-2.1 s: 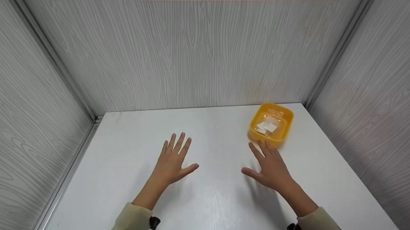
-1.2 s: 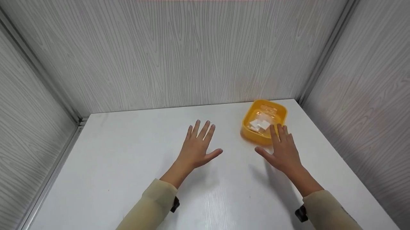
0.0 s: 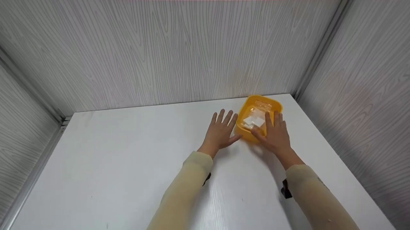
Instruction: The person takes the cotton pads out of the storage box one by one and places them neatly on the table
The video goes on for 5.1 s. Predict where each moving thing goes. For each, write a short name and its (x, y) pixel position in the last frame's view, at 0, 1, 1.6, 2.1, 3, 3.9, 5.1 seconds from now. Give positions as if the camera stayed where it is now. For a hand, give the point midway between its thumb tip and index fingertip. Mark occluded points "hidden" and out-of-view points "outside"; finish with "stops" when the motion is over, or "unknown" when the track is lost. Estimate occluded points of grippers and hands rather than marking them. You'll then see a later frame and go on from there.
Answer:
yellow plastic storage box: (259, 118) (246, 128) (241, 131) (241, 131) (225, 132) (210, 132) (201, 136)

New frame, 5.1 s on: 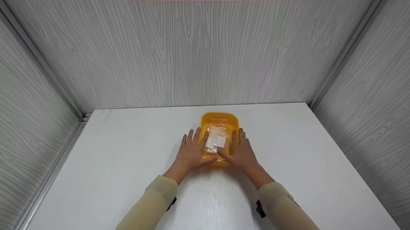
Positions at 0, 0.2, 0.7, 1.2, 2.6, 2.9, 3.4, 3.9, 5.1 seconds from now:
yellow plastic storage box: (218, 139) (218, 139) (216, 140) (214, 141) (206, 144) (204, 145) (201, 146) (199, 147) (190, 148)

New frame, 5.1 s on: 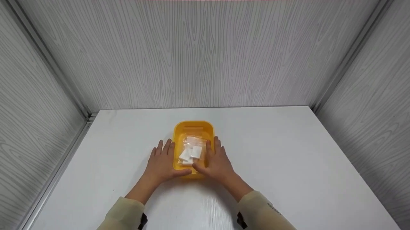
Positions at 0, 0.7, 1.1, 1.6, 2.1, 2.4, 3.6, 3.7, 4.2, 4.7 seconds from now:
right hand: (199, 148) (199, 144) (199, 137) (201, 139) (198, 139) (201, 139) (200, 137) (200, 137) (196, 138) (192, 138)

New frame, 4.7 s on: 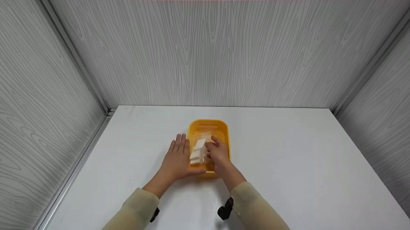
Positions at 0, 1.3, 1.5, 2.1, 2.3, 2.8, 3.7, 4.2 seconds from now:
cotton pad in clear zip bag: (202, 145) (203, 146) (203, 146) (206, 141) (208, 142) (218, 146) (233, 145) (239, 146)
right hand: (207, 136) (204, 138) (201, 141) (204, 135) (209, 136) (219, 138) (233, 137) (239, 138)

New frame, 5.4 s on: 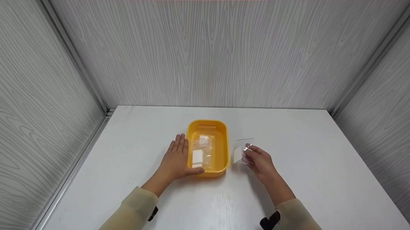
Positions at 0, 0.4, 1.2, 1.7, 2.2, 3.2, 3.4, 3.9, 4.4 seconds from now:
right hand: (243, 145) (241, 149) (242, 152) (245, 151) (248, 151) (238, 142) (234, 140) (225, 138) (217, 138)

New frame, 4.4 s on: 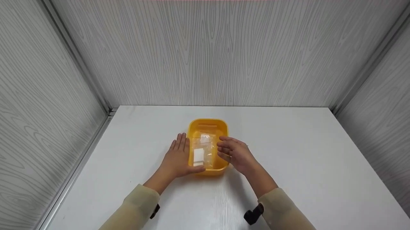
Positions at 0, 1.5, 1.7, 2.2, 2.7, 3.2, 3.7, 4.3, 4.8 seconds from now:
right hand: (218, 137) (211, 137) (212, 136) (210, 139) (209, 139) (207, 140) (205, 141) (199, 145) (201, 141)

